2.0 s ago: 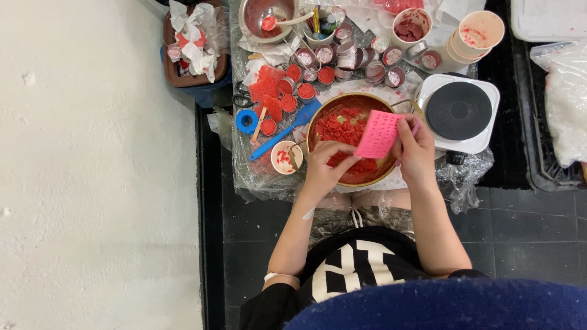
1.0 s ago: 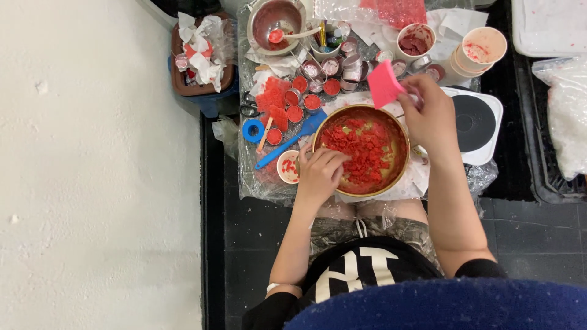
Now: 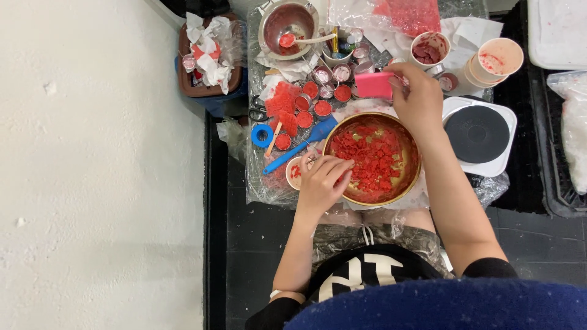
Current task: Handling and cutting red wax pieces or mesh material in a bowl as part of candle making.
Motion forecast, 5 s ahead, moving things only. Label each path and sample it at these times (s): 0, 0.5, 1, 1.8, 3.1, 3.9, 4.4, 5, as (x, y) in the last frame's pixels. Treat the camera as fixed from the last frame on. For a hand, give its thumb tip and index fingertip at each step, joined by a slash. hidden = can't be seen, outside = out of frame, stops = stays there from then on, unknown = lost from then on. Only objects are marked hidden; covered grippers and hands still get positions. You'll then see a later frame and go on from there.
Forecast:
black-handled scissors: (258, 111) (258, 111) (258, 111) (245, 100) (356, 150) (378, 140) (381, 130) (371, 142)
red textured wax sheet: (287, 122) (287, 122) (287, 122) (280, 101) (373, 136) (349, 130) (338, 125) (344, 130)
left hand: (350, 170)/(351, 162) (333, 169)/(335, 161) (259, 141)/(262, 130) (235, 102)/(233, 99) (356, 145)/(341, 129) (341, 136)/(332, 126) (338, 128)/(331, 123) (343, 131)/(333, 125)
right hand: (391, 79)/(388, 70) (374, 93)/(379, 76) (312, 139)/(303, 138) (296, 114)/(292, 99) (377, 131)/(380, 124) (377, 165)/(393, 109) (373, 139)/(372, 115) (368, 157)/(363, 146)

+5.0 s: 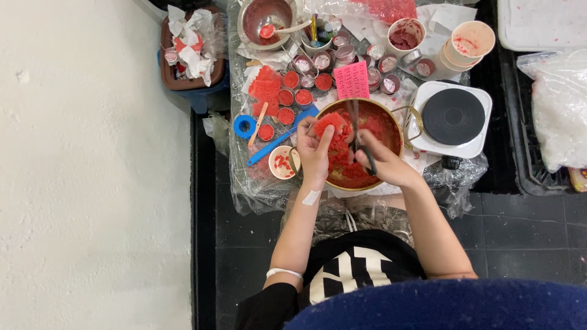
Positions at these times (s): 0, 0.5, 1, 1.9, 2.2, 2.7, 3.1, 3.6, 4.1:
black-handled scissors: (358, 138) (348, 145) (350, 151) (353, 152) (353, 153) (366, 164) (372, 171) (376, 171) (382, 143)
red textured wax sheet: (330, 126) (321, 123) (305, 122) (308, 125) (307, 125) (318, 131) (324, 137) (327, 136) (338, 143)
left hand: (329, 127)/(319, 122) (325, 126)/(315, 119) (306, 123)/(295, 117) (310, 125)/(300, 117) (311, 125)/(301, 116) (324, 135)/(300, 114) (331, 142)/(329, 131) (332, 141)/(328, 128) (344, 147)/(334, 130)
right hand: (356, 153)/(350, 141) (348, 165)/(344, 151) (352, 171)/(348, 153) (353, 170)/(347, 157) (354, 171)/(352, 157) (365, 184)/(362, 170) (374, 192)/(370, 181) (379, 191)/(372, 180) (364, 159)/(370, 138)

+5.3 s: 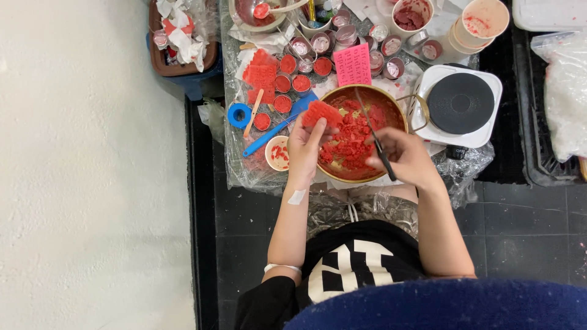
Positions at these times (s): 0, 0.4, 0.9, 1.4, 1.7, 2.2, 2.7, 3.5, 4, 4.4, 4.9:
black-handled scissors: (374, 138) (371, 155) (363, 159) (364, 157) (364, 157) (363, 159) (369, 161) (372, 166) stops
red textured wax sheet: (322, 116) (322, 119) (333, 122) (337, 124) (332, 123) (326, 110) (330, 106) (348, 109) (352, 105) (359, 108) (362, 117)
left hand: (323, 121)/(322, 110) (329, 121)/(325, 108) (341, 126)/(337, 114) (343, 127)/(341, 116) (339, 128)/(334, 116) (331, 121)/(331, 110) (334, 123)/(332, 114) (332, 122)/(336, 115) (342, 134)/(330, 106) (337, 130)/(334, 114) (336, 130)/(338, 113)
right hand: (369, 160)/(371, 141) (367, 179)/(368, 167) (357, 181)/(356, 170) (362, 178)/(355, 171) (360, 179)/(357, 172) (358, 182)/(357, 174) (365, 184)/(363, 174) (371, 191)/(368, 178) (371, 187)/(369, 173) stops

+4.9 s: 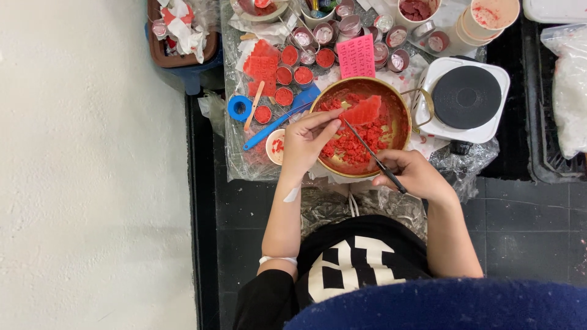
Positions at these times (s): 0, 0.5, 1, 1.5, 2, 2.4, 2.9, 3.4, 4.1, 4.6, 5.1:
black-handled scissors: (374, 158) (377, 158) (377, 158) (382, 147) (372, 161) stops
red textured wax sheet: (362, 111) (362, 112) (356, 117) (345, 138) stops

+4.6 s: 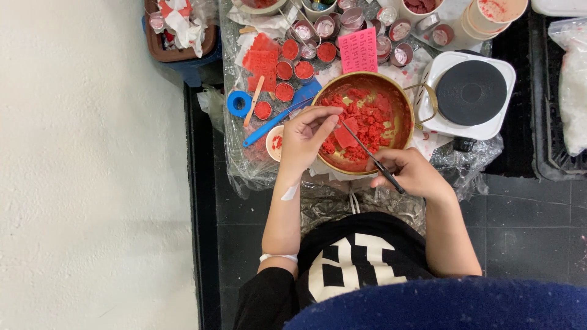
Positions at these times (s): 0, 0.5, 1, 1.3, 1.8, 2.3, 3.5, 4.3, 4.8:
black-handled scissors: (374, 159) (377, 157) (388, 109) (387, 106) (383, 107) (381, 106) (382, 108) (359, 111) (355, 108)
small red wax fragment: (340, 116) (337, 113) (350, 120) (353, 123) (356, 128) (354, 126) (350, 125) hidden hidden
left hand: (335, 120)/(338, 110) (330, 116)/(335, 107) (344, 126)/(346, 108) (346, 129)/(346, 114) (347, 133)/(350, 122) (347, 131)/(355, 119) (345, 131)/(347, 121) (285, 107)/(282, 102) (287, 111)/(285, 108)
right hand: (371, 186)/(371, 169) (374, 183)/(375, 164) (364, 133)/(374, 112) (359, 131)/(370, 112) (358, 132)/(365, 112) (359, 132)/(364, 108) (354, 133)/(370, 107) (371, 124)/(373, 97) (354, 123)/(355, 101)

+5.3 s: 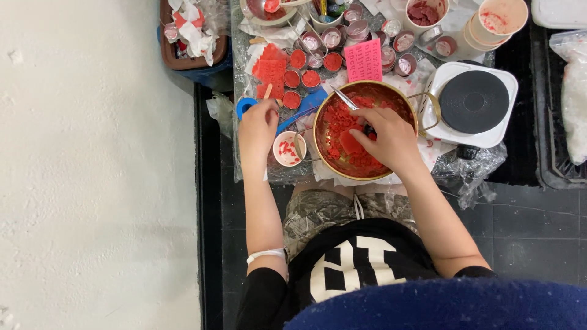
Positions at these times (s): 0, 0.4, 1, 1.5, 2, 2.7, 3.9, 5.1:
pink tweezers: (297, 116) (299, 116) (299, 118) (395, 104) (392, 108) (378, 118) (381, 121) (378, 124)
left hand: (274, 112)/(274, 107) (288, 123)/(284, 116) (284, 126)/(282, 123) (335, 132)/(335, 128) (332, 129)/(337, 115) (334, 125)/(334, 118) (338, 127)/(337, 116) (334, 122)/(335, 117)
right hand: (353, 133)/(354, 113) (352, 133)/(353, 115) (327, 139)/(314, 136) (393, 101)/(378, 106) (380, 110)/(370, 111) (362, 123)/(357, 121) (360, 124)/(358, 119) (357, 126)/(357, 123)

